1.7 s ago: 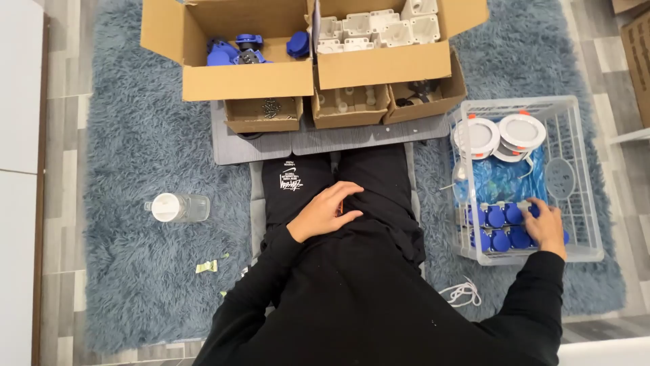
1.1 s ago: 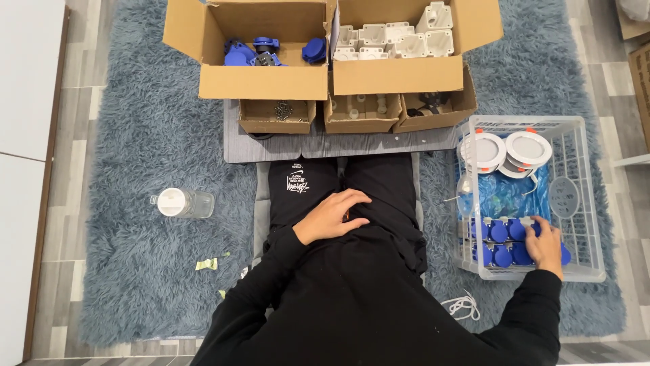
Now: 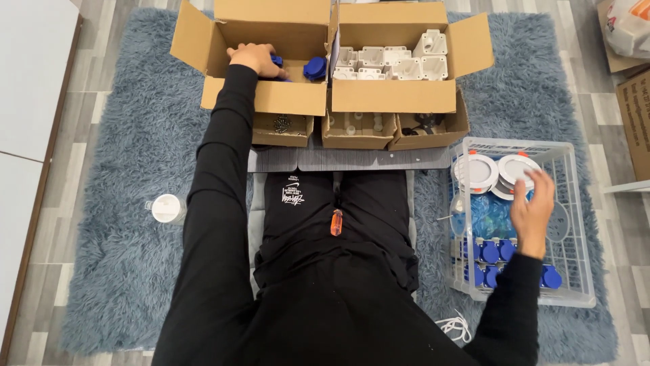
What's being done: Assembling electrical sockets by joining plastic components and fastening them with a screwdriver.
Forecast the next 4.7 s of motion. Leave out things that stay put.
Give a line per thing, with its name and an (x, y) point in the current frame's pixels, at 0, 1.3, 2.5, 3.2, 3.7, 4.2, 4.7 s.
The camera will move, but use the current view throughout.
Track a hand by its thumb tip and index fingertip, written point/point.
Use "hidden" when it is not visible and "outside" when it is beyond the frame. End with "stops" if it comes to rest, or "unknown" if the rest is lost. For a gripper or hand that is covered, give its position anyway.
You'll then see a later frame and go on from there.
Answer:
blue socket cover with black core: (274, 61) (304, 143) (336, 170) (337, 171) (339, 165) stops
black rubber gasket: hidden hidden (426, 128) (369, 178) (348, 185) (344, 177) (343, 166)
left hand: (286, 77)/(270, 55) (311, 166)/(296, 128) (340, 185)/(339, 160) (342, 184)/(337, 159) (337, 188)/(340, 190) (334, 179)/(337, 178) (332, 170)/(336, 170)
right hand: (520, 183)/(526, 172) (400, 123)/(412, 133) (437, 132)/(429, 134) (372, 178)/(378, 163) (356, 191)/(357, 175) (353, 177)/(353, 175) (353, 169)/(350, 169)

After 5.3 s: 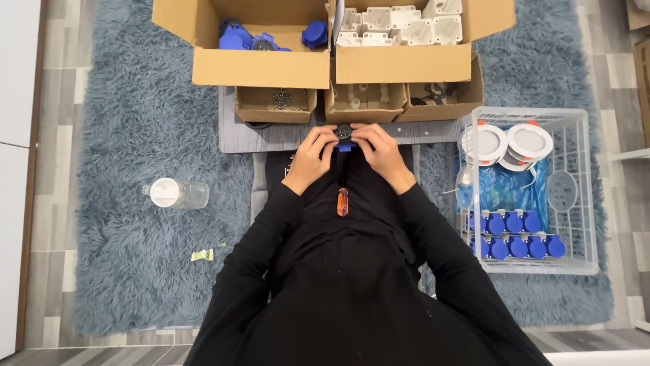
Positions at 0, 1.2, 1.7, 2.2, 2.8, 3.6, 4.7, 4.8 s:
left hand: (335, 139)/(338, 141) (346, 157)/(334, 138) (348, 156)/(333, 125) stops
right hand: (353, 135)/(350, 135) (357, 147)/(355, 147) (355, 147)/(353, 146) (352, 146)/(350, 144) (360, 149)/(360, 147) (434, 33)/(444, 32) (414, 26)/(414, 18) (413, 25)/(414, 19)

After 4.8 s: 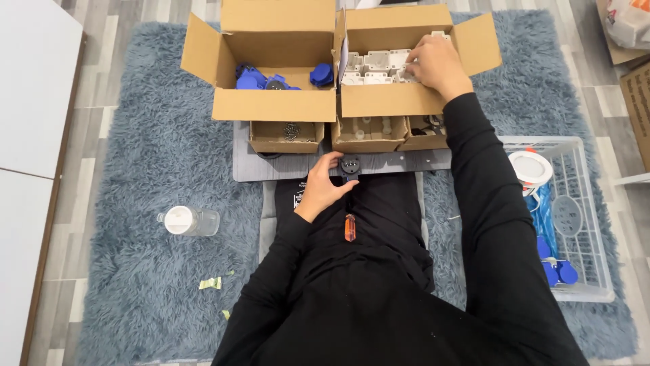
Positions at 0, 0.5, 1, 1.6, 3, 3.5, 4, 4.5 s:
blue socket cover with black core: (350, 166) (344, 181) (342, 195) (358, 214) (332, 207) (322, 202) stops
black rubber gasket: (350, 165) (345, 180) (346, 195) hidden hidden hidden hidden hidden
white socket housing: (411, 70) (435, 118) (363, 212) (359, 221) (346, 206) (336, 199) stops
left hand: (353, 183)/(340, 154) (352, 200)/(331, 166) (349, 217)/(338, 181) (358, 234)/(358, 201) (342, 205)/(341, 177) (332, 197)/(334, 180) (340, 209)/(337, 181) (327, 198)/(338, 182)
right hand: (409, 67)/(411, 63) (454, 96)/(429, 96) (357, 229)/(361, 182) (357, 240)/(361, 198) (343, 232)/(346, 185) (336, 141)/(343, 130) (342, 130)/(350, 132) (352, 134)/(350, 126)

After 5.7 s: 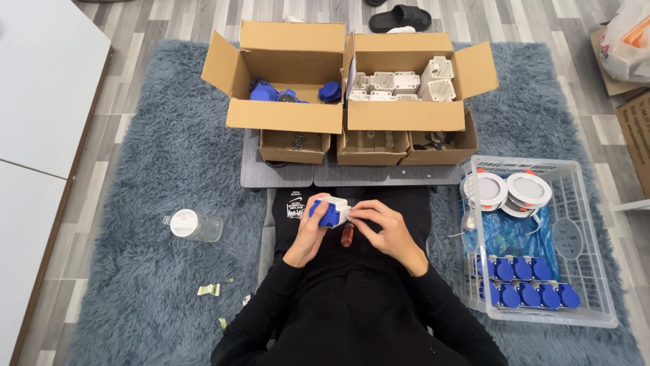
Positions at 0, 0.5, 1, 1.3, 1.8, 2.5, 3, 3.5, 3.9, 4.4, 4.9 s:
blue socket cover with black core: (324, 215) (330, 218) (343, 225) (350, 235) (348, 236) (337, 220) (329, 197) (348, 188) (348, 184) (355, 184) (349, 179)
white socket housing: (337, 210) (339, 210) (341, 211) (347, 219) (347, 220) (337, 204) (332, 190) (349, 190) (349, 187) (353, 190) (348, 186)
white plastic cable gland: (349, 213) (352, 216) hidden hidden hidden hidden (347, 191) (365, 185) (365, 182) hidden hidden
orange-handled screwdriver: (347, 235) (347, 235) (347, 235) (347, 235) (347, 235) (347, 235) (347, 235) (345, 241) (363, 227) (360, 154) (308, 142)
left hand: (326, 199)/(330, 194) (337, 208)/(332, 196) (361, 229)/(334, 198) (366, 240)/(342, 205) (364, 244)/(344, 204) (352, 221)/(331, 191) (349, 208)/(332, 182) (362, 204)/(347, 174) (362, 200)/(344, 168) (365, 200)/(348, 168) (363, 195)/(339, 165)
right hand: (354, 219)/(350, 216) (354, 224)/(353, 219) (361, 210)/(356, 217) (365, 203)/(349, 225) (358, 200)/(350, 229) (360, 202)/(349, 221) (336, 231)/(335, 224) (349, 247)/(339, 235) (377, 241)/(378, 231) (390, 157)/(411, 142) (332, 150)/(339, 134)

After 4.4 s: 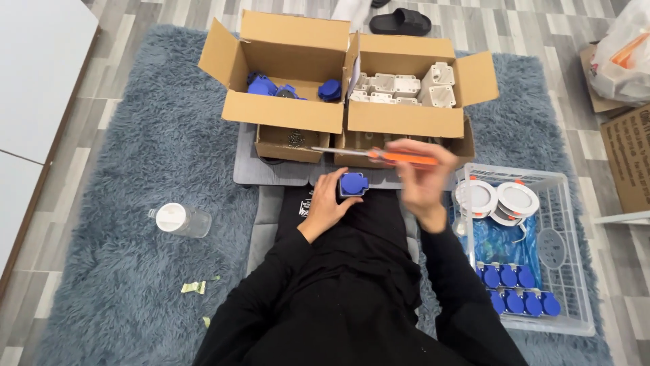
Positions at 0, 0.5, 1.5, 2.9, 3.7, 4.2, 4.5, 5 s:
orange-handled screwdriver: (391, 157) (336, 143) (389, 137) (402, 137) (414, 143) (419, 139) (438, 119) (407, 113)
small metal screw: hidden hidden hidden (306, 137) (313, 142) (326, 156) (359, 164) (366, 164)
left hand: (362, 201)/(347, 168) (361, 196)/(338, 165) (307, 140)/(309, 135) (303, 137)/(307, 136) (306, 144)/(307, 138) (318, 156)/(320, 152) (352, 186)/(344, 159) (361, 191)/(353, 172)
right hand: (396, 159)/(419, 146) (334, 149)/(343, 133) (401, 141)/(416, 129) (417, 142)/(432, 130) (434, 150)/(448, 140) (425, 147)/(455, 126) (446, 126)/(486, 95) (408, 127)/(424, 101)

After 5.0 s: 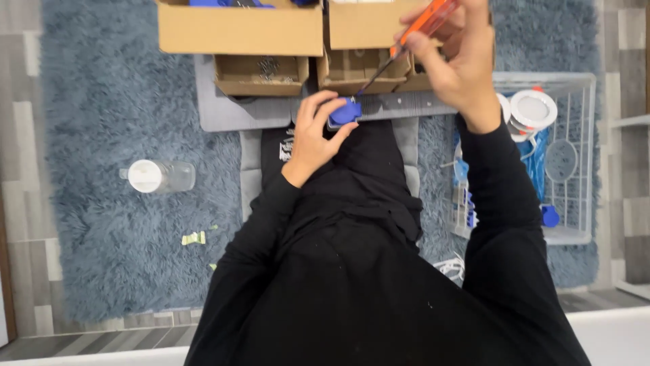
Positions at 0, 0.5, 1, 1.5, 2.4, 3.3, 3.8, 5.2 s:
orange-handled screwdriver: (411, 36) (385, 36) (380, 43) (382, 47) (376, 53) (370, 57) (368, 61) (365, 60)
small metal screw: (355, 99) (352, 103) (351, 108) stops
right hand: (413, 36)/outside (384, 51)/outside (372, 53)/outside (359, 41)/outside (383, 65)/outside (370, 71)/(351, 10) (378, 72)/(350, 4) (363, 67)/(339, 2)

